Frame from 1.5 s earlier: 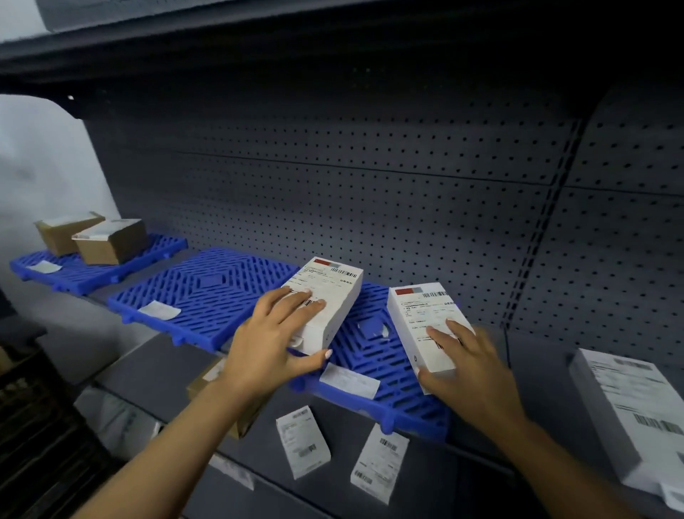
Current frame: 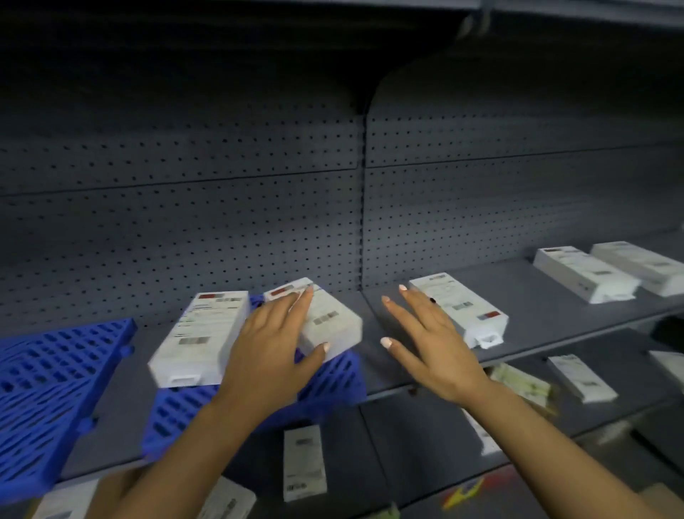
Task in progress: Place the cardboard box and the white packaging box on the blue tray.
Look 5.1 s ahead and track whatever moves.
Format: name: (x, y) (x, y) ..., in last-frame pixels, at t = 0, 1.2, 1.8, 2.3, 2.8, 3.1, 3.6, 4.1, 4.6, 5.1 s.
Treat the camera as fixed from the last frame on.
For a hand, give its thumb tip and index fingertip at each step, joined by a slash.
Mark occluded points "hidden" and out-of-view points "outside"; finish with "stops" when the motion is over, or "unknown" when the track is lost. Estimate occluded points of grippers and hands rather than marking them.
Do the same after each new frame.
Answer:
white packaging box with hang tab and red mark: (462, 308) (462, 308) (462, 308) (463, 288) (444, 309) (388, 331) (250, 355) (207, 325) (206, 307) (204, 309)
white packaging box with hang tab and red corner: (585, 274) (585, 274) (585, 274) (584, 264) (559, 261) (511, 275) (381, 296) (311, 287) (294, 291) (288, 293)
left hand: (326, 341)/(308, 291) (530, 311)/(505, 283) (538, 293)/(501, 264) (546, 297)/(500, 271) (548, 331)/(498, 301) (499, 363)/(443, 321) (327, 403)/(267, 353) (262, 358)/(210, 318) (227, 333)/(203, 294) (237, 340)/(205, 295)
right hand: (387, 337)/(385, 295) (610, 314)/(594, 292) (593, 280)/(585, 257) (580, 291)/(577, 261) (583, 295)/(555, 267) (546, 316)/(508, 278) (407, 346)/(379, 292) (314, 329)/(308, 282) (284, 329)/(291, 291) (282, 329)/(288, 286)

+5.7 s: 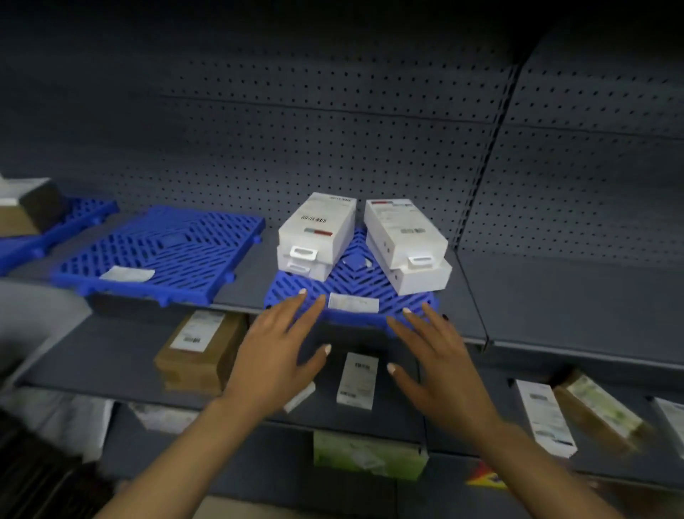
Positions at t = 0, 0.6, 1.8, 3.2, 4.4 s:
flat white box with shipping label: (300, 396) (300, 396) (285, 385) (239, 406) (70, 262)
flat white box with two barcodes: (357, 380) (357, 380) (355, 386) (309, 409) (162, 247)
left hand: (326, 347)/(320, 298) (273, 427)/(266, 402) (316, 403)/(297, 375) (251, 441)/(249, 407) (47, 300)/(45, 259)
right hand: (390, 363)/(390, 316) (342, 424)/(346, 393) (339, 407)/(353, 383) (300, 447)/(315, 399) (154, 285)/(168, 243)

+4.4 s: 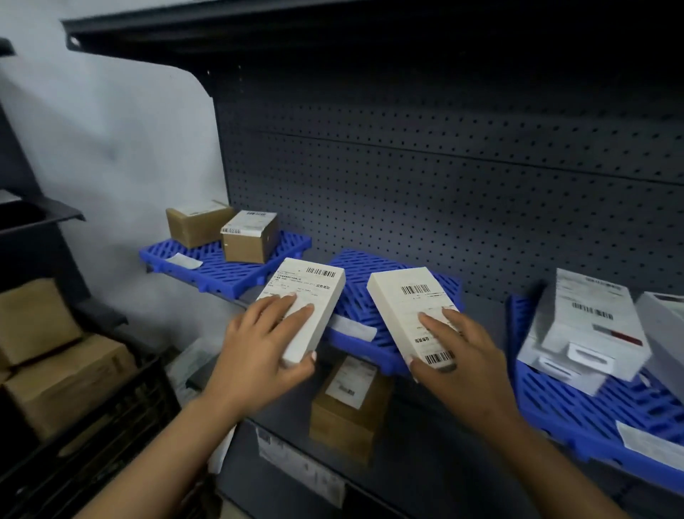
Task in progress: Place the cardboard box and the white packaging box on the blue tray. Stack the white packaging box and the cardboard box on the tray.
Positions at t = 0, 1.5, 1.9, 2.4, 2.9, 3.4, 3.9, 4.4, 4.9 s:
flat white box with shipping label: (301, 305) (336, 275) (336, 275) hidden hidden hidden hidden hidden hidden
flat white box with two barcodes: (415, 316) (428, 295) (428, 295) hidden hidden hidden hidden hidden hidden
left hand: (312, 357)/(309, 309) (388, 285)/(393, 253) (587, 386)/(590, 326) unknown
right hand: (409, 362)/(423, 313) (428, 292)/(455, 258) (642, 403)/(670, 355) unknown

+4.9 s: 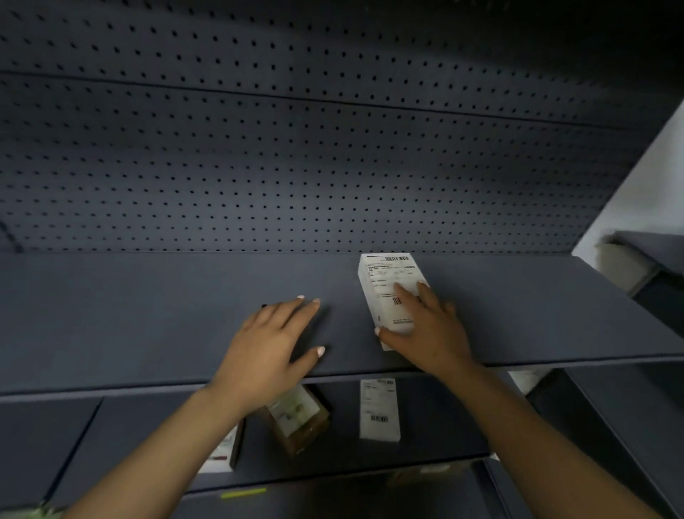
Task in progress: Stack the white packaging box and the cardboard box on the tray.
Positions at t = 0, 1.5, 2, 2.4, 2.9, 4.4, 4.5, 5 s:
large white box with shipping label: (393, 294) (239, 487) (291, 446) (315, 435) (268, 443) outside outside outside
narrow white box with red-striped label: (222, 452) (222, 452) (222, 452) (221, 420) (177, 465) outside outside outside
left hand: (321, 348)/(313, 304) outside/(137, 476) (211, 487)/(199, 440) (246, 452)/(223, 414) (185, 513)/(176, 467) outside outside outside
right hand: (377, 328)/(399, 280) outside/(225, 511) (265, 518)/(284, 451) (297, 489)/(310, 441) (250, 507)/(263, 443) outside outside outside

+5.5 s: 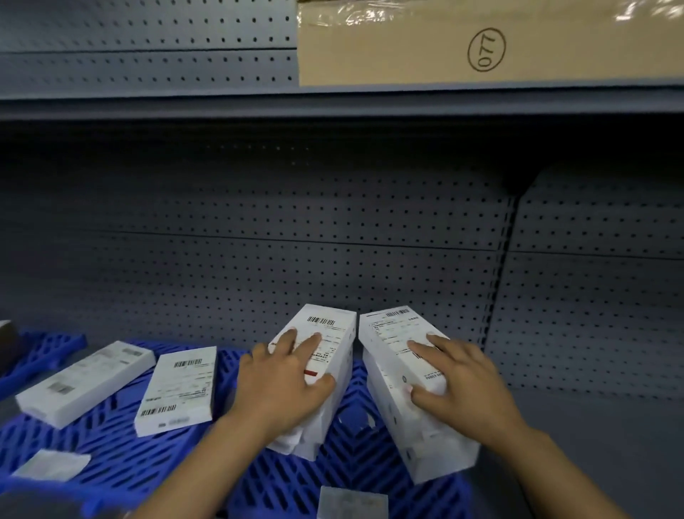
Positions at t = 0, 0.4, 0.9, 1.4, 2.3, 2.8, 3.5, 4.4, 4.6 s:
left hand: (331, 373)/(318, 327) (375, 384)/(350, 322) outside unknown
right hand: (412, 388)/(408, 338) (419, 393)/(427, 328) outside unknown

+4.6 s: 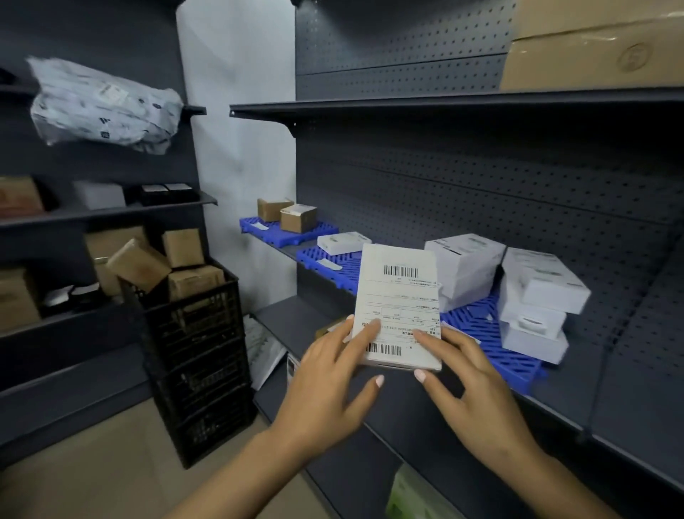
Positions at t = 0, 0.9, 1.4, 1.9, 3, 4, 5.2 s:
wide flat white box with barcode label: (398, 306) (344, 240) (343, 231) (341, 231) hidden hidden hidden
left hand: (383, 377)/(376, 318) (329, 259)/(330, 231) (323, 240)/(329, 218) (321, 233)/(331, 217) (471, 470)/(532, 450) unknown
right hand: (417, 374)/(414, 334) (350, 261)/(350, 245) (340, 246)/(342, 233) (334, 239)/(346, 231) (484, 513)/outside unknown

